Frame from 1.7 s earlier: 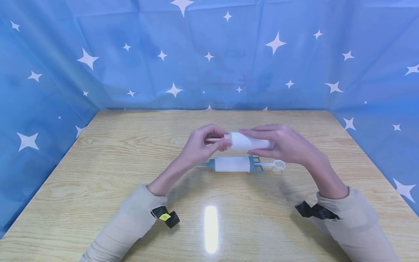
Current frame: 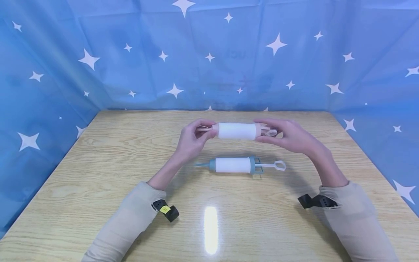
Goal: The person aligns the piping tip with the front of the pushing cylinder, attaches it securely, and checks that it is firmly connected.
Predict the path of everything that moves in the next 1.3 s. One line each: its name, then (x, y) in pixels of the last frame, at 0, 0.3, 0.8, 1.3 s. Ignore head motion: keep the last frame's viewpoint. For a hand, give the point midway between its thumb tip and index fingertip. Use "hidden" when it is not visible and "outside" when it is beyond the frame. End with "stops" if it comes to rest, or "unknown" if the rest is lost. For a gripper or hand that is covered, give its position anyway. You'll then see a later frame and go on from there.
white piping cylinder with pink plunger: (239, 131) (236, 132) (235, 134) (233, 139)
pink piping tip: (212, 130) (210, 130) (210, 133) (210, 139)
left hand: (221, 130) (219, 130) (219, 133) (218, 139)
right hand: (262, 131) (263, 134) (261, 136) (258, 141)

